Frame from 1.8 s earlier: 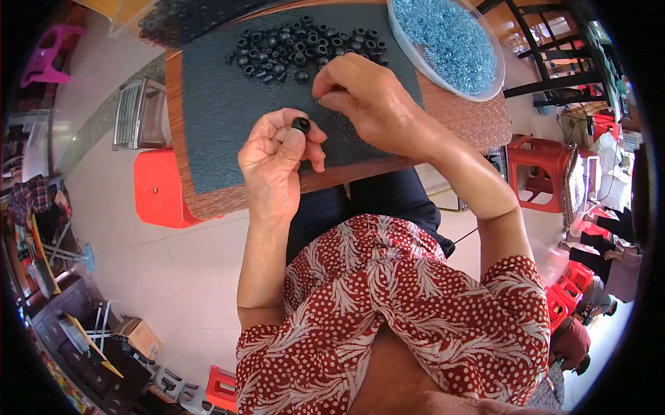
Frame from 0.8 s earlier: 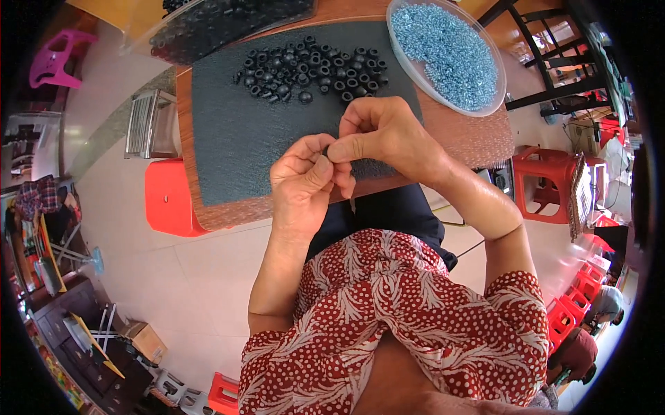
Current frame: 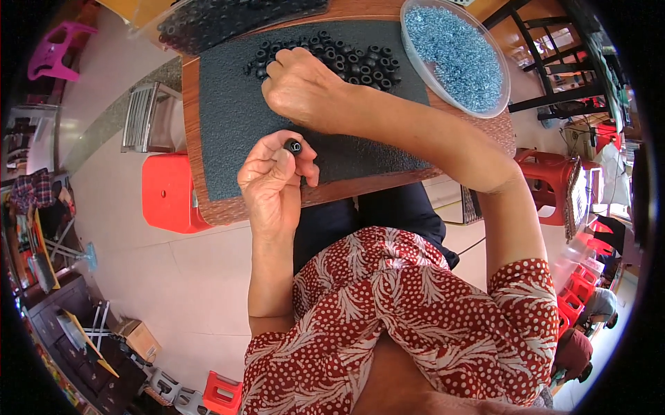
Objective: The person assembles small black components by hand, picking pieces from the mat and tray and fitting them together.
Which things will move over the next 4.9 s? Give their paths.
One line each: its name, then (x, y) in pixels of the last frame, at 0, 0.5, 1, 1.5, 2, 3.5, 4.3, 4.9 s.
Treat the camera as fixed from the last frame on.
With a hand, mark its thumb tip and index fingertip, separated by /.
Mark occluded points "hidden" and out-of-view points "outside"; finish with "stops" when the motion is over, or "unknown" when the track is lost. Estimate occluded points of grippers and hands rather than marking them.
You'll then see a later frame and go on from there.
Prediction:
round black bead shell: (293, 146) (321, 135) (356, 136) (367, 135) (371, 137) (378, 140) (376, 144) (377, 147)
small black insert: hidden (337, 121) (366, 134) (378, 134) (381, 137) (385, 137) hidden hidden
tiny translucent blue piece: (296, 146) (325, 134) hidden hidden hidden hidden hidden hidden
left hand: (283, 148)/(294, 135) (312, 135)/(324, 122) (344, 130)/(356, 118) (359, 131)/(368, 122) (360, 131)/(371, 125) (369, 139)/(376, 127) (365, 140)/(373, 135) (359, 137)/(371, 135)
right hand: (290, 101)/(289, 94) (349, 122)/(345, 112) (380, 139)/(373, 125) (394, 136)/(390, 124) (396, 138)/(394, 131) (396, 140)/(394, 129) (395, 153)/(397, 127) (382, 160)/(393, 139)

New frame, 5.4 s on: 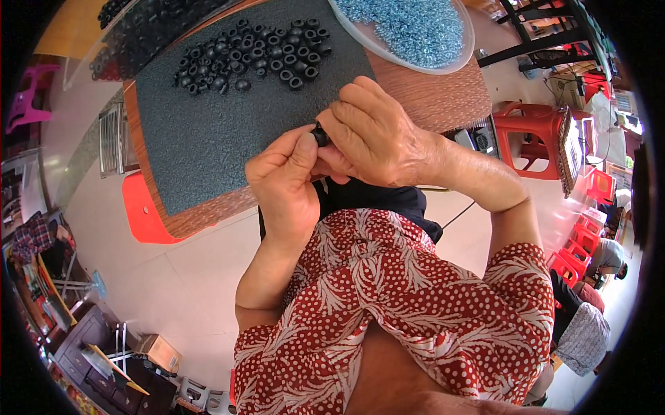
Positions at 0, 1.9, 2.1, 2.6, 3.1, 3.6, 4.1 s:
round black bead shell: (242, 85) hidden hidden (249, 104) (259, 118) (276, 119) (278, 121)
left hand: (304, 132)/(327, 127) (243, 103)/(242, 86) (242, 103)/(241, 87) (244, 115)/(241, 99) (264, 124)/(253, 113) (280, 121)/(272, 109) (279, 122)/(271, 111)
right hand: (332, 145)/(340, 130) outside outside (371, 42)/(380, 35) (371, 35)/(379, 30) (368, 35)/(370, 31) (381, 33)/(377, 26)

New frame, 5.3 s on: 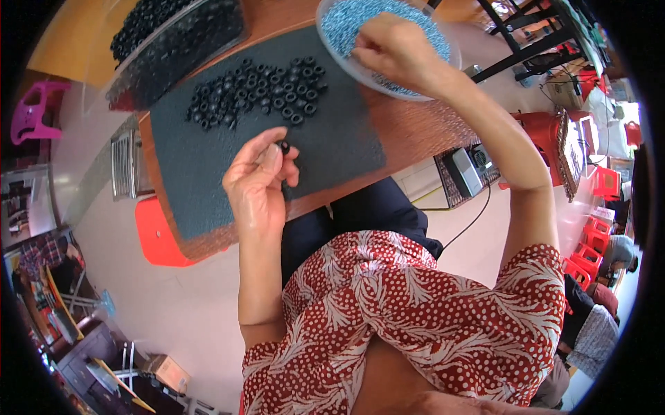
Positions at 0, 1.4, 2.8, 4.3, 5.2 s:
round black bead shell: (282, 147) (263, 168) (274, 156) (305, 151) (308, 150)
small black insert: hidden hidden (279, 149) (304, 148) (307, 146)
tiny translucent blue piece: hidden (266, 166) (277, 153) hidden hidden
left hand: (275, 145)/(280, 135) (258, 170)/(265, 155) (265, 159)/(271, 142) (300, 152)/(307, 137) (303, 148)/(311, 136)
right hand: (357, 56)/(367, 51) (270, 124)/(259, 118) (293, 146)/(287, 138) (321, 140)/(311, 137) (324, 148)/(315, 136)

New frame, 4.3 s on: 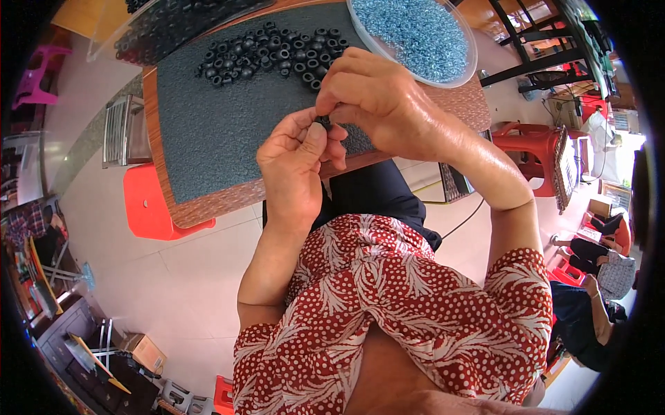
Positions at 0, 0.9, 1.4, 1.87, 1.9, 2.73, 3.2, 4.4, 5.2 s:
round black bead shell: (322, 122) (327, 121) (330, 120) (341, 116) (341, 116) (340, 126) (344, 129) (337, 122) hidden
left hand: (318, 122)/(325, 108) (323, 118)/(330, 108) (319, 115)/(330, 112) (323, 108)/(340, 111) (322, 107)/(341, 112) (328, 120)/(339, 114) (341, 133)/(342, 119) (327, 111)/(343, 109) (223, 97)/(212, 82)
right hand: (342, 112)/(334, 106) (345, 121)/(339, 106) (354, 130)/(352, 96) (349, 132)/(358, 112) (350, 131)/(359, 110) (356, 149)/(360, 118) (364, 147)/(371, 128) (365, 143)/(354, 116) outside

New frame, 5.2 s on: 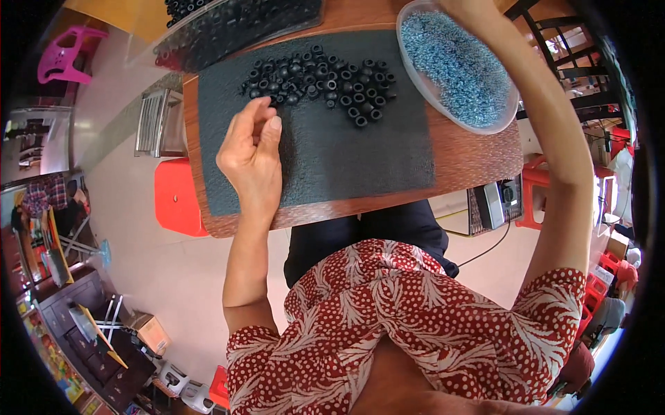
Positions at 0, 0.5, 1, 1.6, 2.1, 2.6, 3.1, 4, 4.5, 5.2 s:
round black bead shell: hidden hidden hidden hidden hidden hidden (326, 137) (344, 136) (351, 132) (350, 140)
tiny translucent blue piece: hidden hidden hidden hidden hidden hidden hidden (396, 98) (359, 132) hidden
left hand: (277, 116)/(267, 99) (298, 106)/(299, 89) (307, 122)/(311, 114) (317, 138)/(323, 127) (321, 140)/(324, 132) (322, 141)/(322, 132) (325, 138)/(323, 126) (339, 130)/(345, 120) (340, 130)/(348, 117) (345, 140)/(352, 126)
right hand: outside (442, 59)/(443, 52) (443, 87)/(440, 79) (424, 84)/(429, 80) (422, 84)/(425, 76) (422, 81)/(425, 76) (436, 64)/(437, 63) (408, 100)/(408, 96) (372, 140)/(369, 125) (373, 153)/(364, 139)

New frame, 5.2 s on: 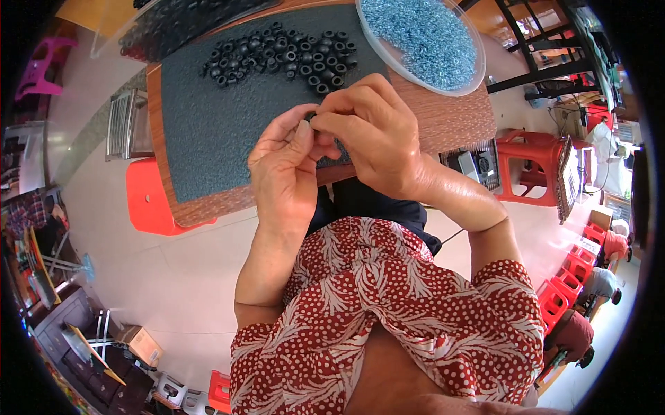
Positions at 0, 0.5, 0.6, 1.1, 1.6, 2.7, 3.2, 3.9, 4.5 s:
round black bead shell: (310, 118) (311, 132) (308, 137) (278, 135) (270, 136) (266, 136) (303, 127) (335, 127) (337, 129)
small black insert: hidden hidden hidden hidden hidden hidden (312, 114) (344, 125) (344, 125)
tiny translucent blue piece: hidden hidden hidden (280, 134) (272, 135) (268, 135) (305, 125) hidden hidden
left hand: (304, 119)/(312, 103) (304, 126)/(316, 111) (301, 130)/(312, 116) (273, 135)/(281, 122) (265, 138)/(273, 124) (260, 137)/(267, 123) (300, 131)/(302, 112) (336, 133)/(332, 113) (340, 132)/(337, 117)
right hand: (335, 129)/(323, 115) (333, 136)/(315, 120) (329, 136)/(309, 122) (290, 64)/(276, 55) (258, 80)/(258, 75) (279, 98)/(272, 91) (323, 114)/(316, 104) (358, 126)/(353, 115) (356, 130)/(353, 121)

